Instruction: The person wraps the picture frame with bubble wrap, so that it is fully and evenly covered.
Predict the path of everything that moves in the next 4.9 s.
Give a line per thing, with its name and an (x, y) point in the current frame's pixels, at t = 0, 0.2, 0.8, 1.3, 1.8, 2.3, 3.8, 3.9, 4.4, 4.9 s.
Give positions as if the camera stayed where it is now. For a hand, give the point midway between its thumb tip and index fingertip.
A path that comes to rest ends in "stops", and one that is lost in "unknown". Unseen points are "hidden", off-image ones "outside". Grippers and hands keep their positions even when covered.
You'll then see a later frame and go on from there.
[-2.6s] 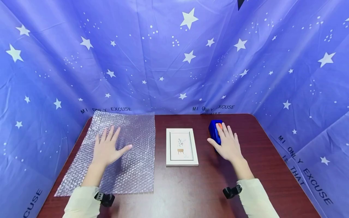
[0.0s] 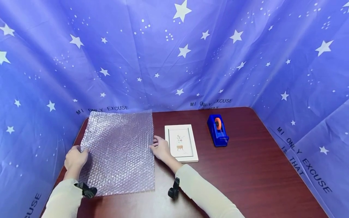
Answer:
clear bubble wrap sheet: (116, 150) (117, 152) (125, 154) stops
left hand: (81, 148) (82, 150) (88, 149) (92, 143) (97, 139) (121, 134) (163, 138) (165, 138) (171, 141) (173, 143)
right hand: (154, 142) (155, 142) (162, 146) (166, 145) (177, 140) (196, 137) (200, 144) stops

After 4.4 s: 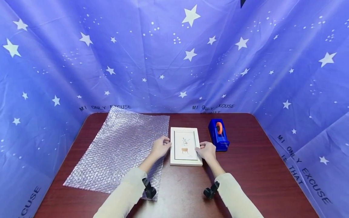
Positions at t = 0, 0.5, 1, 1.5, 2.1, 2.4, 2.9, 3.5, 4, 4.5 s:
white picture frame: (185, 146) (186, 146) (185, 144) (184, 142) (176, 141) (169, 143) (150, 144) (136, 145) (129, 147) (128, 146)
left hand: (172, 142) (174, 145) (173, 143) (173, 141) (163, 141) (156, 142) (137, 146) (121, 148) (113, 152) (113, 151)
right hand: (201, 148) (200, 148) (200, 148) (200, 146) (194, 142) (188, 142) (168, 142) (153, 143) (145, 146) (145, 146)

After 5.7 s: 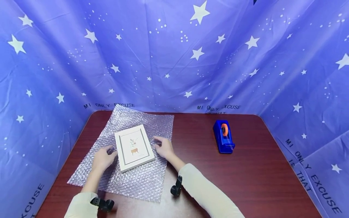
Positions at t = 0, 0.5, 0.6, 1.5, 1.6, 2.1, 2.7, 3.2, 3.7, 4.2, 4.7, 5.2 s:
clear bubble wrap sheet: (132, 151) (133, 151) (133, 151) (148, 149) (149, 148) (149, 148) (149, 148) (149, 148) (149, 148) (150, 148) (150, 147) (149, 144)
white picture frame: (134, 147) (134, 147) (134, 147) (149, 145) stops
left hand: (114, 150) (112, 156) (113, 156) (128, 149) (130, 148) stops
right hand: (155, 142) (158, 146) (159, 146) (172, 149) (173, 149) (176, 153) (176, 171) (174, 174) (176, 175) (174, 175) (169, 171) (169, 156)

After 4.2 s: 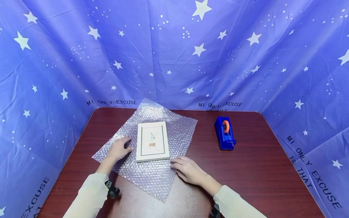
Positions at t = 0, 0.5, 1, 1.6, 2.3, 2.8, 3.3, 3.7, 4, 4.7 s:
left hand: (133, 143) (133, 143) (134, 144) (134, 139) (144, 147) stops
right hand: (175, 170) (171, 167) (171, 152) (172, 149) (173, 150) (170, 147) (166, 147) stops

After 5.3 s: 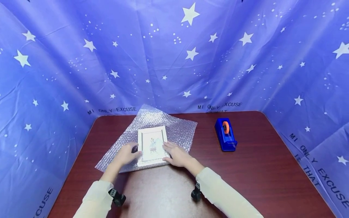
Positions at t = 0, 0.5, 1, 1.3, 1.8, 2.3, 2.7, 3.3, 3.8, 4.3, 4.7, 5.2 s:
clear bubble wrap sheet: (152, 145) (151, 144) (152, 144) (152, 144) (153, 145) (152, 145) (152, 147) (152, 147) (152, 147) (154, 147) (157, 147) (160, 148)
left hand: (141, 148) (135, 129) (128, 121) (132, 122) (144, 124) (153, 121) (152, 133) (150, 152) (155, 157) (158, 158) (161, 158) (163, 158)

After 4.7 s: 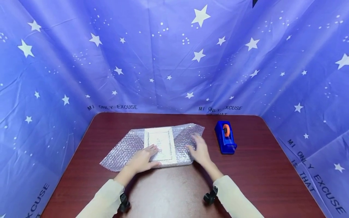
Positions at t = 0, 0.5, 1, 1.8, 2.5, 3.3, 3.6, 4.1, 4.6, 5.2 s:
left hand: (162, 157) (165, 157) (165, 157) (164, 158) (162, 147) (164, 153) stops
right hand: (192, 141) (204, 142) (197, 143) (167, 148) (166, 154) (180, 146) (178, 151) (175, 155) (174, 149) (172, 140)

